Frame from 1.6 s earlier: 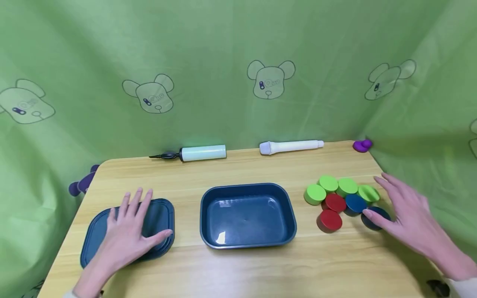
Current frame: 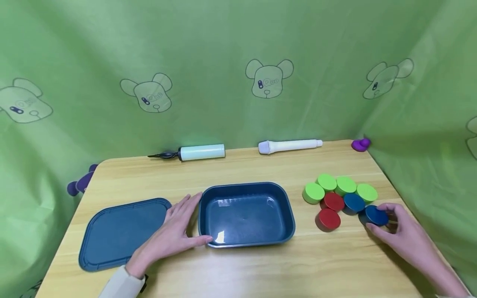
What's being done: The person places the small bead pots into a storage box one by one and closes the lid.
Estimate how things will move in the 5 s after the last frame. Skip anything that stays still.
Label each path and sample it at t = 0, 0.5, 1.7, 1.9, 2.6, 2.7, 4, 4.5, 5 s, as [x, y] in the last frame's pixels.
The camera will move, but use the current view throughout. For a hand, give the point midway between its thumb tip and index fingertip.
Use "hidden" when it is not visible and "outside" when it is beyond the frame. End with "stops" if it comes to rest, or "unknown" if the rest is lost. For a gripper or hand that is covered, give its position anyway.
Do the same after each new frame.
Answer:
small round pot with blue lid: [375, 216] [376, 218] [327, 188] [320, 188] [285, 191] [278, 194] [227, 205] [225, 208] [219, 206]
right hand: [381, 216] [385, 216] [337, 188] [330, 188] [295, 193] [288, 194] [238, 205] [236, 208] [233, 210]

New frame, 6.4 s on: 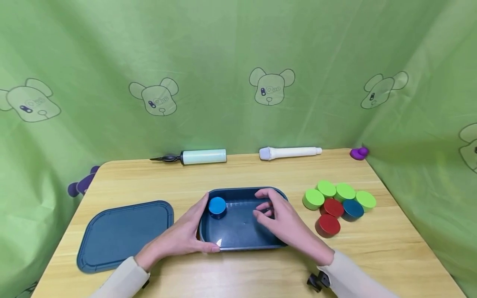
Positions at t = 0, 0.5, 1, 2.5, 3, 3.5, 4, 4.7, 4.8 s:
small round pot with blue lid: [353, 210] [353, 210] [353, 210] [353, 210] [353, 210] [353, 209] [355, 213] [362, 208] [362, 207]
right hand: [266, 204] [285, 201] [310, 194] [360, 204] [364, 205] [361, 204] [364, 208] [369, 206] [369, 205]

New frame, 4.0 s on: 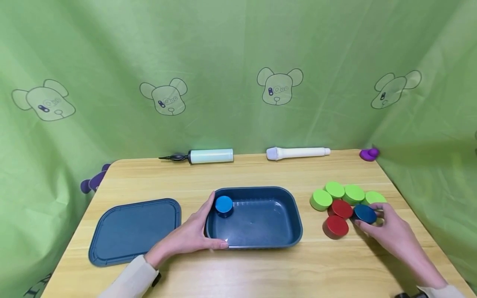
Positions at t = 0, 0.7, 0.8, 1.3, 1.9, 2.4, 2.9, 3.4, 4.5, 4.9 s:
small round pot with blue lid: [364, 214] [371, 210] [371, 209] [367, 206] [354, 203] [337, 197] [318, 195] [293, 197] [252, 204] [248, 205]
right hand: [374, 210] [379, 208] [379, 207] [373, 205] [361, 202] [347, 195] [327, 193] [302, 197] [263, 203] [259, 204]

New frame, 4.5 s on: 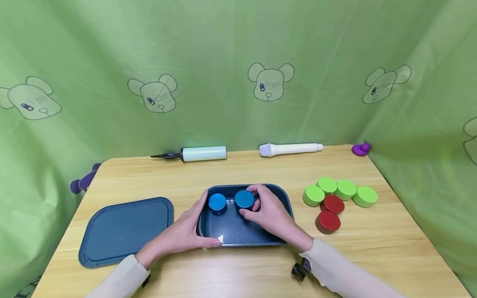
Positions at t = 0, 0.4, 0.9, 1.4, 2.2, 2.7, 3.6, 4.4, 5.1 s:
right hand: [256, 200] [252, 201] [250, 201] [250, 202] [253, 200] [261, 198] [292, 186] [325, 194] [341, 215]

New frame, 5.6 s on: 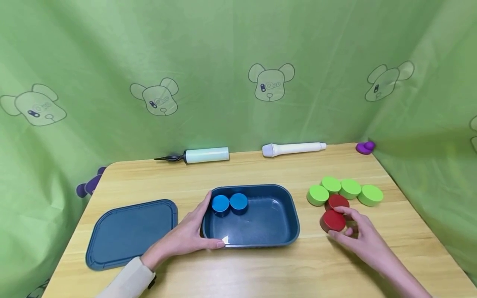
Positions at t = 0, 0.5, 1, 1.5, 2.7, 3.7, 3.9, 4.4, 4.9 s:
small round pot with red lid: [332, 221] [333, 224] [333, 228] [335, 229] [330, 214] [308, 206] [303, 205] [287, 202] [274, 201]
right hand: [341, 219] [342, 222] [342, 225] [344, 224] [337, 211] [316, 203] [311, 202] [295, 200] [283, 199]

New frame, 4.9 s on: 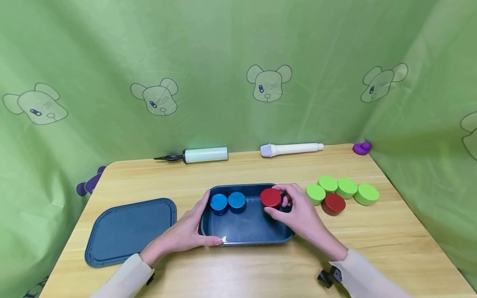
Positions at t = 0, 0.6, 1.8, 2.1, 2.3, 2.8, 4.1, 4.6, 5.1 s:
small round pot with red lid: [271, 199] [259, 201] [255, 201] stops
right hand: [280, 198] [270, 201] [268, 200] [267, 200] [267, 200] [268, 200] [283, 200] [299, 198] [312, 198]

